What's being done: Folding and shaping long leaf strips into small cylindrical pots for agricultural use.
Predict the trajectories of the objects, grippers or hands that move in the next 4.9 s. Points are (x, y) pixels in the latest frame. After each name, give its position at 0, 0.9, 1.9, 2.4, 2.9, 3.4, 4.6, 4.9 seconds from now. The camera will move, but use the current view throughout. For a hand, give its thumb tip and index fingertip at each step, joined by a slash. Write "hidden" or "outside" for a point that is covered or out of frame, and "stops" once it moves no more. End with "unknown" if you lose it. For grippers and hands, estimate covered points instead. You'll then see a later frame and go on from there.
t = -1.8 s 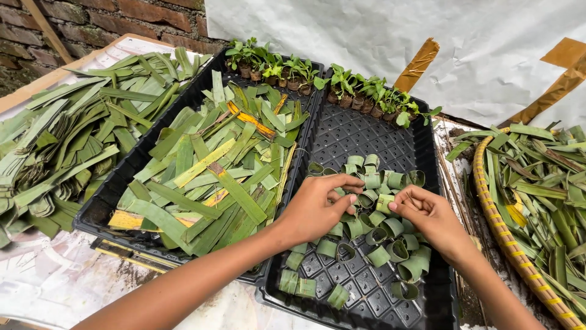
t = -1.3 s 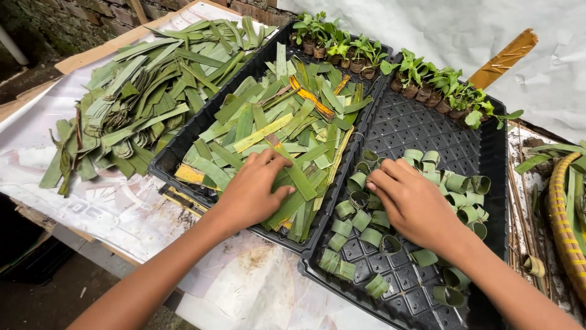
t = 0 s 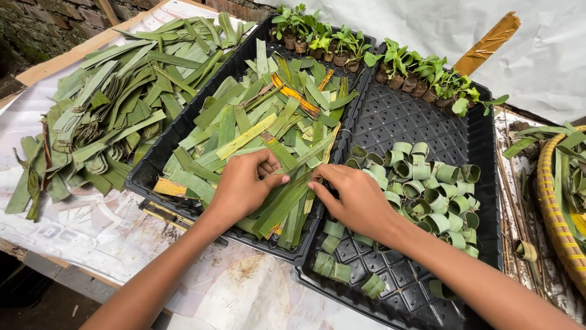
light green leaf strip: (304, 159) (333, 180) (473, 220) (460, 224) (432, 225) (435, 214) (438, 221) (441, 215)
left hand: (281, 181)/(276, 175) (304, 172)/(308, 185) (466, 233)/(467, 245) (460, 230)/(469, 239) (427, 211)/(448, 214) (426, 214)/(443, 213) (438, 220)/(439, 233) (432, 217)/(437, 212)
right hand: (316, 185)/(315, 185) (380, 165)/(401, 141) (509, 223)/(519, 222) (468, 244)/(467, 221) (451, 231)/(456, 213) (439, 235)/(444, 219) (441, 230)/(438, 229) (451, 225)/(450, 227)

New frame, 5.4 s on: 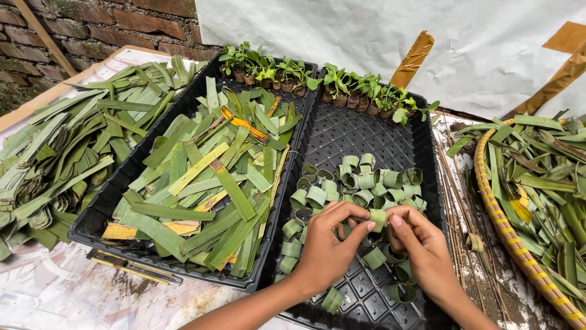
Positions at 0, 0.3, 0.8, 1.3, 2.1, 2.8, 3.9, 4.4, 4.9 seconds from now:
light green leaf strip: (376, 219) (366, 204) (369, 211) (372, 212) (378, 213) (380, 218) (377, 220) (375, 215) (372, 217)
left hand: (372, 223)/(373, 223) (361, 210)/(366, 207) (366, 217)/(369, 218) (369, 221)/(369, 221) (369, 211)/(375, 211) (375, 213)/(379, 214) (373, 213)/(376, 219) (380, 226)/(380, 221) (374, 222)/(370, 228)
right hand: (394, 219)/(382, 225) (392, 225)/(376, 213) (377, 231)/(365, 228) (378, 232)/(368, 235) (385, 227)/(384, 234) (395, 227)/(388, 232) (392, 222)/(387, 236) (386, 225)/(382, 230) (378, 229)/(384, 244)

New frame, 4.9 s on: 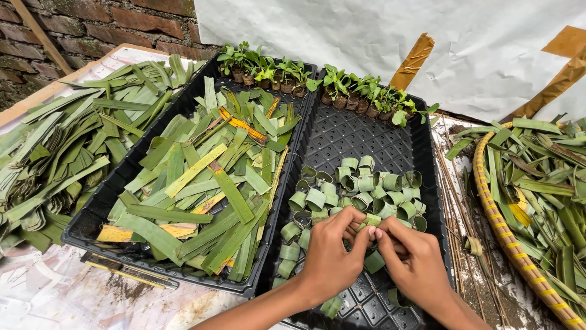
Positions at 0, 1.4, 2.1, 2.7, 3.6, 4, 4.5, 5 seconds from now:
light green leaf strip: (371, 222) (370, 231) (370, 225) (380, 228) (382, 216) (391, 209) (362, 205) hidden
left hand: (373, 227)/(369, 233) (373, 237)/(373, 242) (369, 226)/(374, 230) (383, 231)/(386, 236) (378, 228)/(385, 214) (371, 218)/(380, 202) (354, 223)/(363, 215) (226, 227)/(238, 199)
right hand: (377, 234)/(383, 249) (375, 245)/(373, 257) (380, 235)/(377, 251) (391, 239)/(390, 239) (385, 225)/(384, 226) (397, 215)/(399, 220) (375, 217)/(372, 209) (291, 219)/(277, 223)

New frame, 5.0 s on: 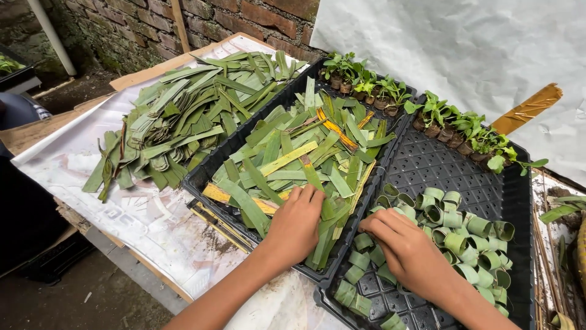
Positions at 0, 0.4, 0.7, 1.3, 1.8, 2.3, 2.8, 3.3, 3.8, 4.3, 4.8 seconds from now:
gray-green leaf strip: hidden (325, 210) (333, 218) (473, 239) (474, 245) (458, 236) (459, 241) (455, 233) (443, 227) (441, 224) (435, 221)
left hand: (305, 219)/(321, 198) (301, 220)/(319, 198) (315, 225)/(341, 207) (457, 244)/(456, 255) (464, 236)/(473, 253) (453, 236)/(452, 246) (450, 244)/(446, 255) (442, 228)/(450, 238) (440, 229)/(449, 220) (437, 227)/(446, 215) (433, 225)/(442, 213)
right hand: (379, 232)/(365, 232) (357, 250)/(345, 245) (362, 257)/(354, 248) (495, 241)/(505, 241) (472, 245)/(480, 237) (468, 244)/(467, 231) (467, 245)/(469, 231) (454, 247)/(463, 232) (456, 245)/(462, 229) (455, 240)/(459, 223) (445, 256)/(448, 226)

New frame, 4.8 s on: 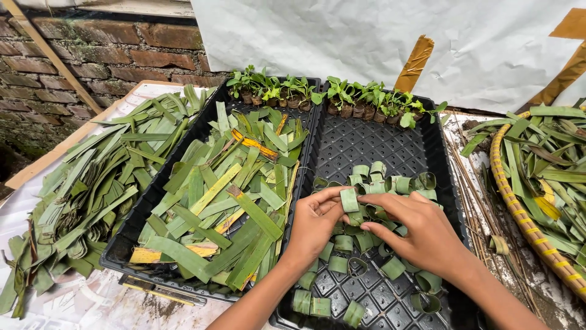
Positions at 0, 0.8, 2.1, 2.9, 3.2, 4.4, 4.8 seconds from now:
gray-green leaf strip: (349, 201) (359, 207) (371, 202) (356, 209) (359, 209) stops
left hand: (351, 204)/(355, 189) (352, 211)/(365, 192) (355, 209)/(363, 208) (350, 203)/(348, 205) (357, 207)/(355, 207) (359, 215)/(360, 214) (358, 217)/(360, 217)
right hand: (365, 230)/(359, 201) (366, 220)/(370, 216) (374, 212)/(379, 219) (376, 215)/(367, 217) (372, 217)/(373, 226) (375, 222)/(377, 233) (368, 222)/(369, 239)

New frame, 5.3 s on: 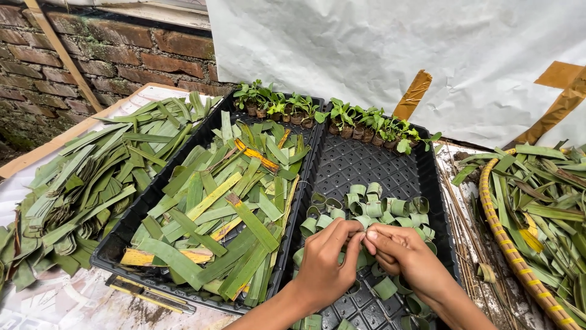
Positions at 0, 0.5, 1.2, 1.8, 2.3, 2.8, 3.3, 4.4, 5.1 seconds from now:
gray-green leaf strip: (363, 225) (359, 217) (358, 223) (354, 223) (356, 225) (354, 233) (358, 228) (356, 226) (363, 226)
left hand: (360, 235)/(361, 234) (355, 225)/(359, 221) (353, 221)/(354, 221) (352, 219)/(355, 222) (352, 221)/(356, 223) (351, 227)/(356, 229) (356, 230)/(359, 226) (357, 232)/(356, 235) (364, 235)/(362, 237)
right hand: (365, 231)/(376, 255) (369, 233)/(370, 240) (370, 229)/(369, 250) (368, 230)/(363, 236) (371, 231)/(365, 238) (365, 239)/(365, 249) (369, 232)/(367, 241) (362, 236)/(356, 241) (369, 236)/(370, 249)

